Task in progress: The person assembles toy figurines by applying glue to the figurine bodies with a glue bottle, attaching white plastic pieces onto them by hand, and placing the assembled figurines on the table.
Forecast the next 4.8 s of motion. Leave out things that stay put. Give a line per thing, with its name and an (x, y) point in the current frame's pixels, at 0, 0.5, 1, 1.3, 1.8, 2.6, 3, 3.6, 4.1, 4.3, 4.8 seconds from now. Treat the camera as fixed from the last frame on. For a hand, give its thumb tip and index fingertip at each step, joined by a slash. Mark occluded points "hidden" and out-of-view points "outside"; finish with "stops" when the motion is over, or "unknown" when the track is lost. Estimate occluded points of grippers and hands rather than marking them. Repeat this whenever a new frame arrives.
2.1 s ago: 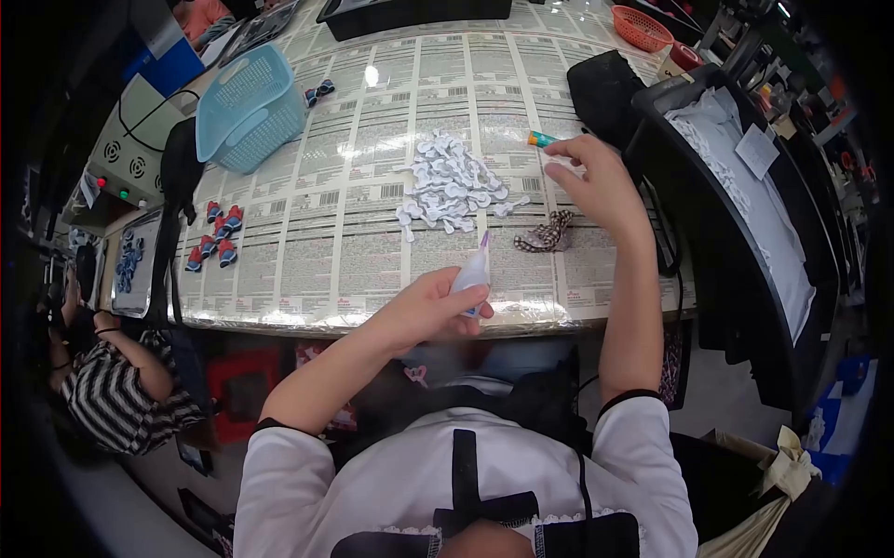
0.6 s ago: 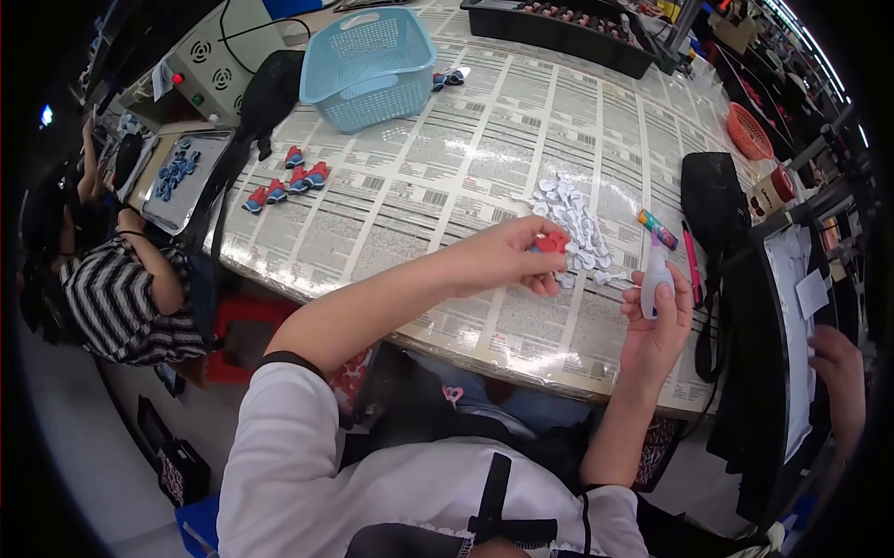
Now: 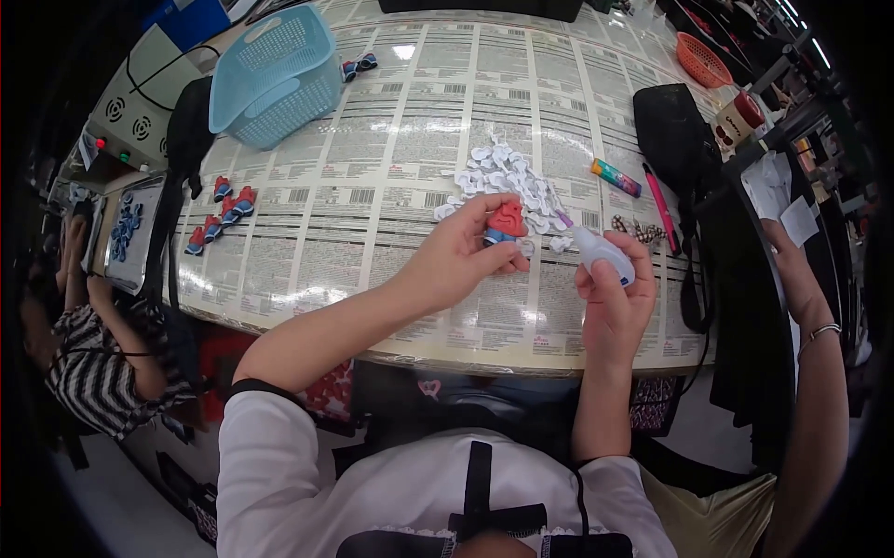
translucent glue bottle with purple nozzle: (602, 255) (583, 281) (583, 281) (583, 281) (581, 283) (579, 285) (577, 285) (636, 263) (610, 253) (609, 270) (572, 262)
red and blue toy figurine: (504, 223) (499, 235) (503, 241) (501, 239) (498, 235) (503, 244) (501, 243) (499, 240) (501, 241) (501, 242) (507, 246)
small white plastic piece: (570, 243) (570, 243) (570, 243) (570, 243) (570, 243) (570, 243) (570, 243) (570, 243) (575, 243) (542, 266) (507, 257)
left hand: (515, 249)/(517, 210) (508, 266)/(511, 216) (512, 274)/(518, 222) (510, 272)/(516, 221) (510, 267)/(512, 218) (514, 273)/(518, 228) unknown
right hand: (597, 262)/(609, 237) (563, 294)/(596, 265) unknown

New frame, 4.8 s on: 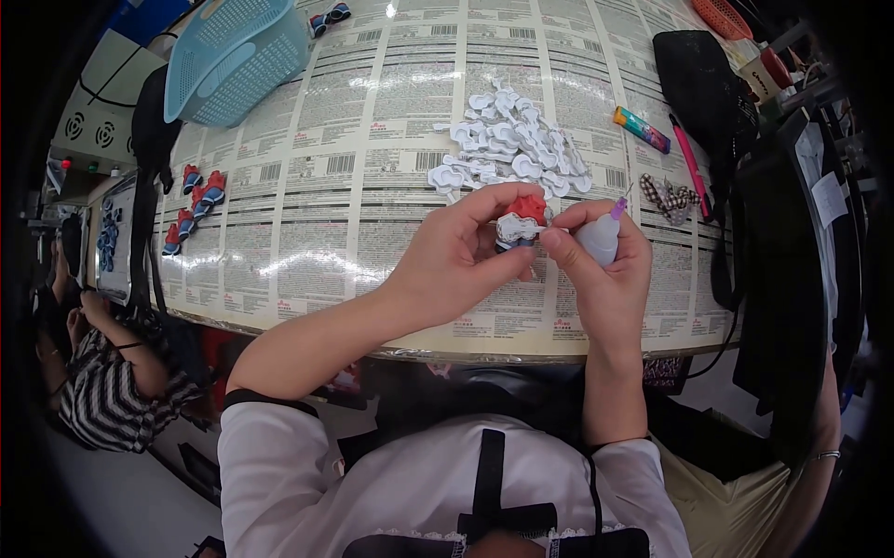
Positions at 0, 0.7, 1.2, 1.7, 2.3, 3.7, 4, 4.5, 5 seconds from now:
translucent glue bottle with purple nozzle: (601, 237) (595, 233) (567, 228) (576, 213) (606, 242) (608, 261) (611, 265) (612, 273) (606, 319)
red and blue toy figurine: (521, 219) (517, 209) (515, 208) (519, 189) (531, 206) (556, 220) (551, 227) (555, 243) (562, 291)
small white plastic piece: (520, 229) (519, 219) (508, 222) (513, 202) (532, 209) (545, 238) (541, 250) (540, 261) (546, 301)
left hand: (526, 260)/(538, 196) (521, 233)/(535, 189) (512, 227)/(527, 196) (522, 207)/(535, 180) (515, 212)/(542, 180) (536, 254)/(533, 232) (538, 258)/(540, 210) (529, 270)/(550, 217) (536, 302)/(559, 267)
right hand: (545, 236)/(562, 224) (541, 234)/(555, 217) (527, 223)/(537, 210) (533, 208)/(541, 197) (557, 235)/(563, 192) (550, 242)/(577, 200) (552, 247)/(576, 208) (554, 256)/(568, 225) (568, 317)/(586, 281)

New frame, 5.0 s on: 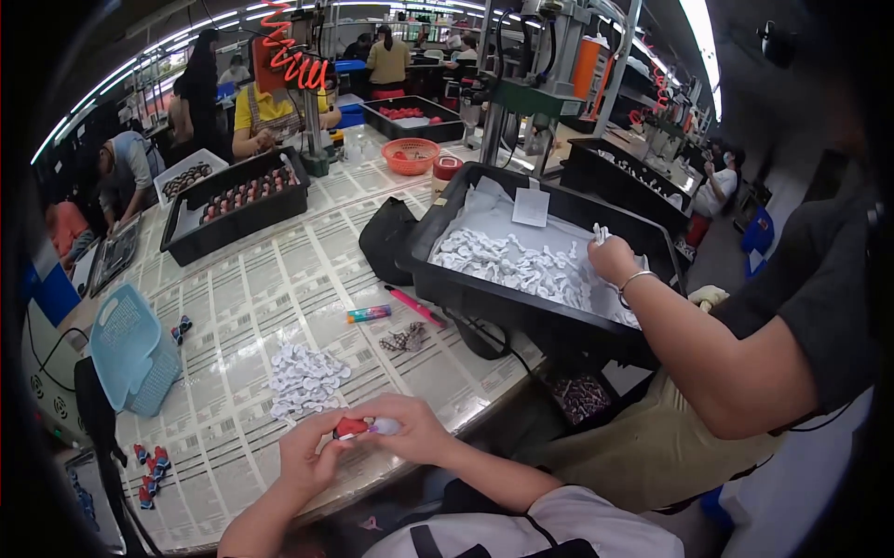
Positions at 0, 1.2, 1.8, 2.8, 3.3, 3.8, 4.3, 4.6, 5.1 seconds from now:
translucent glue bottle with purple nozzle: (384, 425) (500, 387) (490, 398) (446, 409) (446, 387) (453, 381) (442, 382) (447, 380) (403, 377)
red and blue toy figurine: (351, 427) (458, 378) (450, 392) (412, 404) (416, 374) (420, 371) (413, 374) (425, 373) (375, 377)
small white plastic piece: (346, 437) (452, 387) (446, 400) (406, 412) (409, 382) (416, 377) (407, 379) (393, 382) (368, 386)
left hand: (347, 441)/(342, 417) (436, 240)/(434, 191) (643, 190)/(645, 178) outside outside (560, 250)/(586, 217) (591, 185)/(584, 135) (488, 298)/(492, 282) (365, 404)/(362, 376)
right hand: (364, 438)/(353, 414) (462, 394)/(464, 370) (456, 404)/(458, 380) (422, 413)/(424, 392) (419, 384)/(424, 367) (427, 381)/(431, 363) (422, 380)/(424, 363) (422, 381)/(425, 363) (381, 389)/(377, 366)

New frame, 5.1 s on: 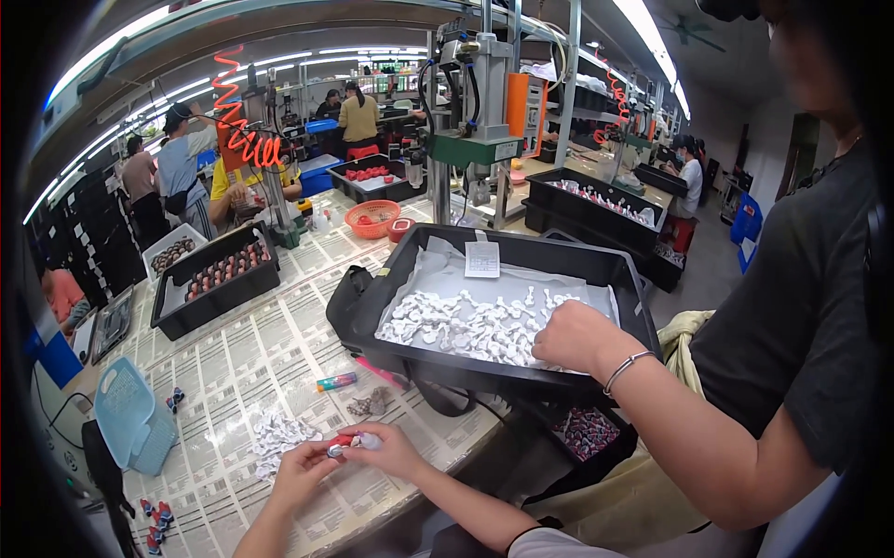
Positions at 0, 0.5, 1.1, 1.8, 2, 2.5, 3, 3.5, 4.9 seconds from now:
right hand: (347, 453)/(342, 432) (349, 465)/(342, 446) (351, 469)/(343, 450) (351, 471)/(342, 452) (352, 471)/(343, 452) (352, 471)/(343, 453) (350, 467)/(341, 450) (351, 472)/(344, 454) (349, 463)/(340, 446)

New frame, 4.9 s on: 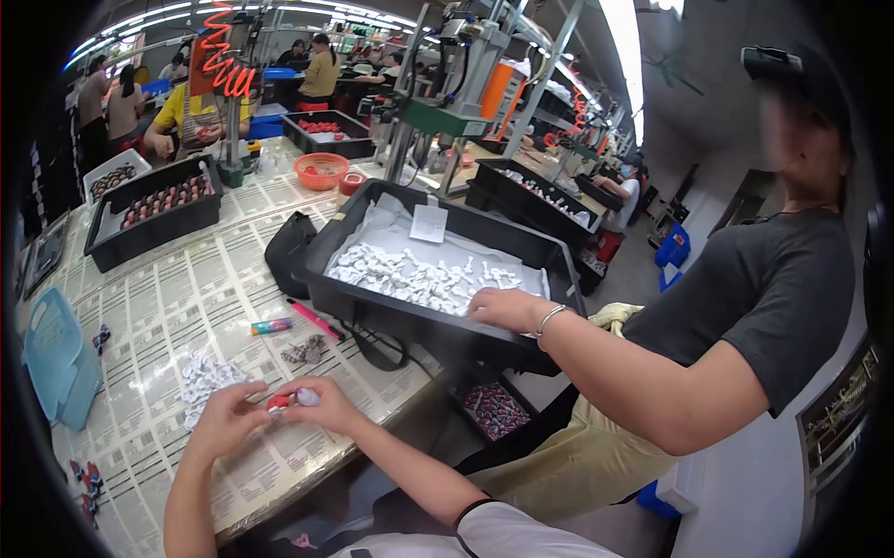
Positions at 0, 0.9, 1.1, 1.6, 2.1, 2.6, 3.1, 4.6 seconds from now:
left hand: (261, 412)/(261, 388) (407, 249)/(431, 239) (388, 227)/(409, 218) (264, 408)/(263, 376) (268, 418)/(270, 396) (272, 417)/(272, 395) (278, 418)/(276, 401) (280, 417)/(277, 401)

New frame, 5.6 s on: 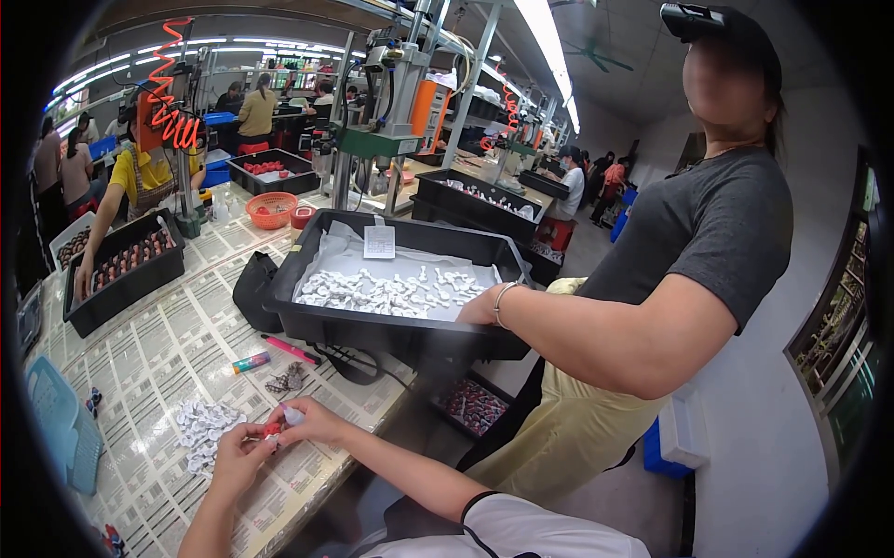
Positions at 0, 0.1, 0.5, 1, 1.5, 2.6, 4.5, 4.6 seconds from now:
left hand: (273, 446)/(267, 432) (273, 446)/(267, 432) (271, 444)/(267, 431) (272, 447)/(268, 433) (266, 449)/(261, 435) (333, 539)/(315, 499) unknown

